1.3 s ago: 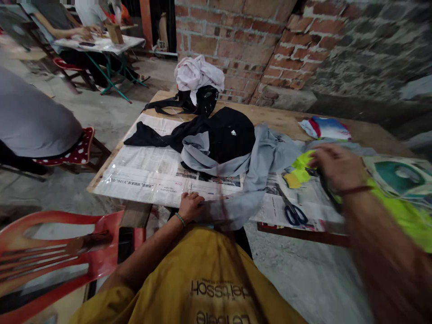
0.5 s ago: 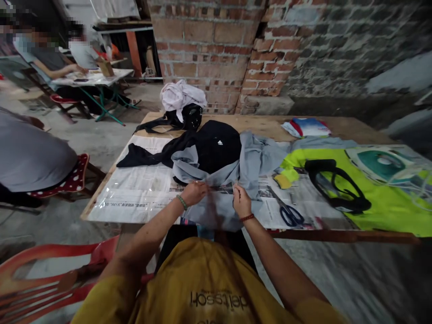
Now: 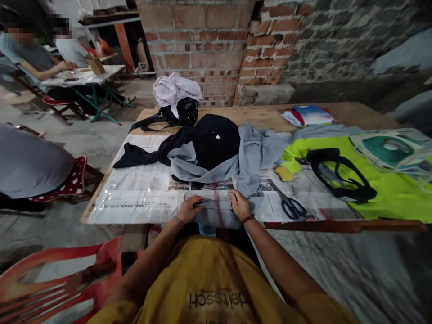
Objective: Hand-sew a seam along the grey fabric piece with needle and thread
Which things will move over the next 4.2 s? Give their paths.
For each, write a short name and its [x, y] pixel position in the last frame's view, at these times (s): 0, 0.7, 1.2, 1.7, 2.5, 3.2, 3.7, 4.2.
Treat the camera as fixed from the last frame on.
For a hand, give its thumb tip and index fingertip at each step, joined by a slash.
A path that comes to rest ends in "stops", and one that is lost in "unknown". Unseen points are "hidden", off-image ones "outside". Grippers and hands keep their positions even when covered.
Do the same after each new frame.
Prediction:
sewing needle with thread: [230, 191] [230, 202] [215, 207] [214, 204] [212, 199] [211, 204] [222, 191] [209, 208]
left hand: [199, 207]/[204, 202] [205, 214]/[210, 215] [206, 214]/[209, 217] [206, 213]/[208, 215] [205, 212]/[208, 214] [205, 212]/[208, 215] [206, 209]/[206, 212] [204, 208]/[205, 212]
right hand: [230, 193]/[226, 193] [229, 204]/[225, 205] [217, 212]/[216, 216] unknown

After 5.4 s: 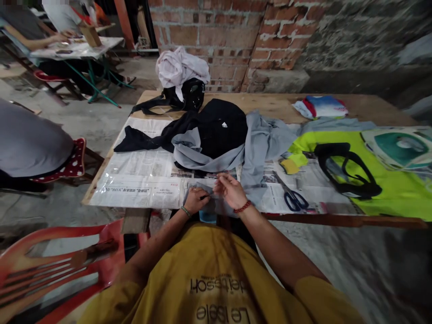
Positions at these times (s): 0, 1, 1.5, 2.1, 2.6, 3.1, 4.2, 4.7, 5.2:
sewing needle with thread: [219, 177] [363, 87] [323, 134] [282, 180] [213, 206] [210, 200] stops
right hand: [218, 176]/[219, 178] [363, 91]/[355, 109] unknown

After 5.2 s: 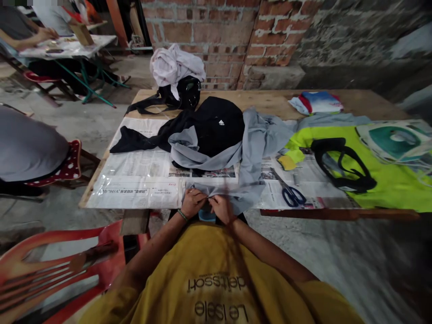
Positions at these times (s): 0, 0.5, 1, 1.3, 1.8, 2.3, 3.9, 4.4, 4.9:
sewing needle with thread: [209, 199] [219, 182] [207, 192] [208, 193] [207, 190] [216, 182] hidden hidden hidden
right hand: [208, 199]/[206, 205] [218, 184]/[217, 187] [206, 195]/[205, 194] [206, 196]/[208, 195] [206, 192]/[206, 193] [208, 181]/[213, 183] unknown

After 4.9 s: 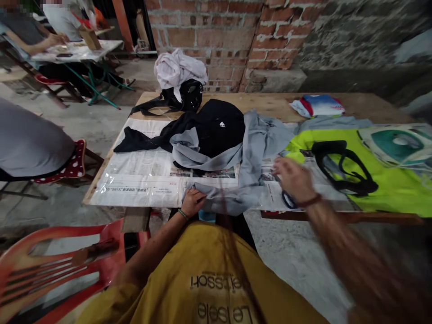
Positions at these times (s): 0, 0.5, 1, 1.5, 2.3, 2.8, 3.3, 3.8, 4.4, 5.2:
sewing needle with thread: hidden [245, 183] [248, 187] [214, 195] [212, 198] [211, 198] [207, 196] [208, 190] stops

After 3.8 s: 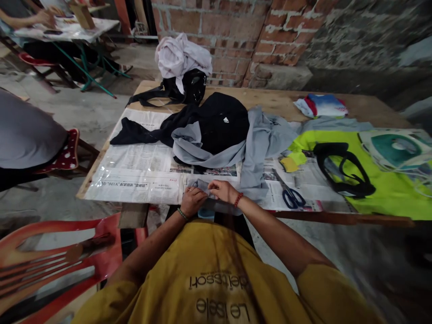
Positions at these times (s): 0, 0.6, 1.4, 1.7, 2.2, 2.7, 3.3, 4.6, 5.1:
sewing needle with thread: [209, 188] [207, 188] [206, 190] [211, 174] [206, 193] [208, 192] [210, 183] hidden hidden
right hand: [209, 192]/[207, 191] [206, 190]/[208, 192] [203, 193]/[206, 194] [215, 181]/[209, 179] [207, 197]/[205, 196] [208, 193]/[206, 196] [209, 176]/[209, 180] unknown

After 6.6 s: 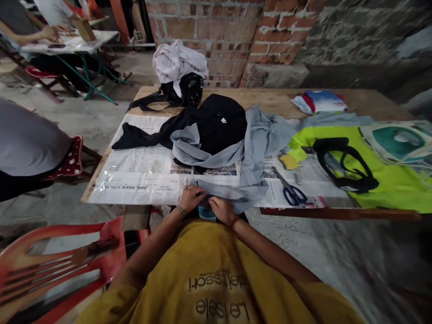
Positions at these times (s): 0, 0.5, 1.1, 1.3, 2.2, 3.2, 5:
sewing needle with thread: [209, 199] [210, 197] [208, 197] [209, 197] [207, 194] [224, 180] [313, 114]
right hand: [209, 201]/[205, 205] [208, 198]/[208, 205] [208, 200]/[206, 205] [208, 199]/[206, 204] [206, 196]/[206, 203] [219, 186]/[218, 187] [309, 109]/[304, 110]

